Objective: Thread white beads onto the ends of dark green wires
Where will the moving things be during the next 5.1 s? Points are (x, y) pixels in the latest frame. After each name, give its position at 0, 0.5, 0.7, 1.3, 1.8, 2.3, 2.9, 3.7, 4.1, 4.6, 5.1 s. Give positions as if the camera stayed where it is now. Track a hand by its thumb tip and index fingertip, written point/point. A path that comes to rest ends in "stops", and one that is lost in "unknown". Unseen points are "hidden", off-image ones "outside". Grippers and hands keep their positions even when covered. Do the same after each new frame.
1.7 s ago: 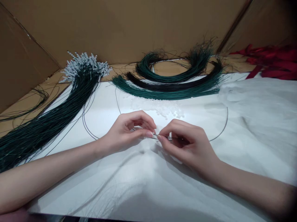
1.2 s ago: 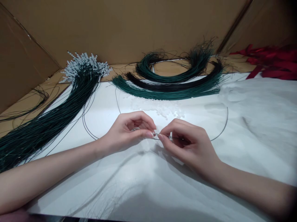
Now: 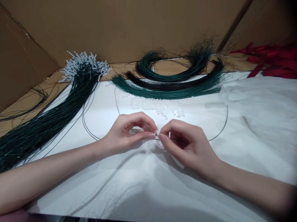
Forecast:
left hand: (155, 137)/(156, 131) (153, 135)/(157, 129) (154, 135)/(158, 129) (153, 136)/(158, 130) (141, 110)/(143, 110) (141, 108)/(140, 109) (154, 133)/(151, 127) (153, 138)/(151, 131) (153, 139)/(151, 130) (152, 140)/(152, 132) (153, 141)/(151, 133)

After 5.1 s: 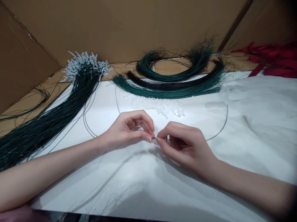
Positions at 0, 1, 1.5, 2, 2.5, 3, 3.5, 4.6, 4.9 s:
left hand: (153, 140)/(152, 132) (156, 139)/(152, 131) (155, 140)/(152, 131) (155, 140)/(152, 131) (154, 140)/(152, 131) (154, 140)/(152, 131) (154, 138)/(153, 130) (157, 136)/(154, 129) (158, 136)/(154, 127)
right hand: (160, 141)/(161, 148) (161, 140)/(163, 148) (162, 141)/(163, 148) (161, 140)/(163, 148) (161, 141)/(163, 149) (163, 140)/(164, 149) (163, 140)/(165, 149) (163, 137)/(166, 146) (164, 136)/(167, 146)

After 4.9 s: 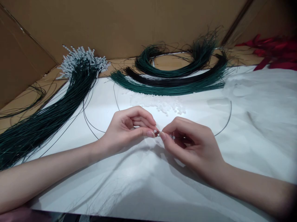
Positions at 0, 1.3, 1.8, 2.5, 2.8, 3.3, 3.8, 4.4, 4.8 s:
left hand: (158, 134)/(153, 125) (156, 137)/(156, 127) (156, 138)/(157, 129) (156, 139)/(157, 130) (158, 141)/(159, 132) (153, 137)/(157, 131) (151, 128)/(154, 125) (142, 105)/(142, 107) (153, 124)/(153, 124)
right hand: (164, 135)/(167, 145) (162, 137)/(164, 146) (162, 138)/(164, 147) (164, 137)/(166, 145) (164, 137)/(165, 143) (161, 139)/(160, 139) (160, 137)/(160, 142) (159, 137)/(159, 142) (162, 135)/(160, 140)

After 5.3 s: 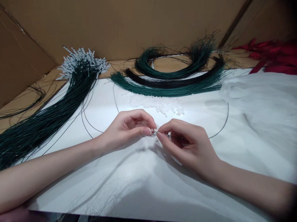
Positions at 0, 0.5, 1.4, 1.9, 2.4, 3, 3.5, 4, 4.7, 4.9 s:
small white bead: (153, 131) (153, 131) (153, 134) (152, 134) (152, 133) (153, 136) (154, 136) (156, 134) (159, 133) (160, 134)
left hand: (155, 131)/(156, 130) (154, 130)/(155, 130) (154, 138)/(154, 129) (154, 137)/(153, 127) (154, 137)/(154, 127) (155, 138)/(154, 128) (154, 138)/(155, 128) (155, 136)/(157, 126) stops
right hand: (163, 135)/(161, 142) (163, 136)/(162, 144) (162, 137)/(162, 144) (162, 137)/(162, 145) (162, 137)/(161, 145) (162, 139)/(161, 147) (161, 140)/(161, 147) (159, 137)/(161, 135) (160, 137)/(159, 137) (161, 138)/(159, 139)

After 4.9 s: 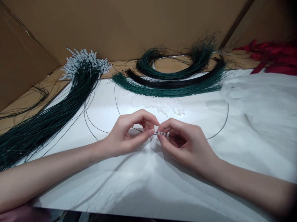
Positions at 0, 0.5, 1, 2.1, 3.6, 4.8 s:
left hand: (154, 134)/(158, 127) (155, 135)/(157, 129) (143, 104)/(147, 106) (154, 135)/(154, 127) (155, 136)/(155, 127) (156, 135)/(157, 129)
right hand: (162, 137)/(160, 138) (161, 138)/(160, 141) (161, 140)/(161, 144) (161, 134)/(161, 140) (162, 137)/(162, 144) (160, 136)/(162, 133)

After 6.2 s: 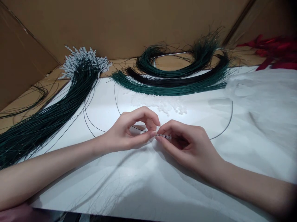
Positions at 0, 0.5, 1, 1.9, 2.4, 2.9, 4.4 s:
left hand: (154, 137)/(158, 127) (153, 136)/(155, 127) (154, 132)/(154, 122) (154, 138)/(160, 130) (154, 137)/(159, 131) (157, 134)/(159, 131) (161, 126)/(149, 138)
right hand: (162, 139)/(160, 141) (162, 138)/(161, 141) (162, 137)/(161, 139) (162, 138)/(161, 140) (162, 139)/(162, 142) (162, 138)/(165, 143) (157, 141)/(163, 124)

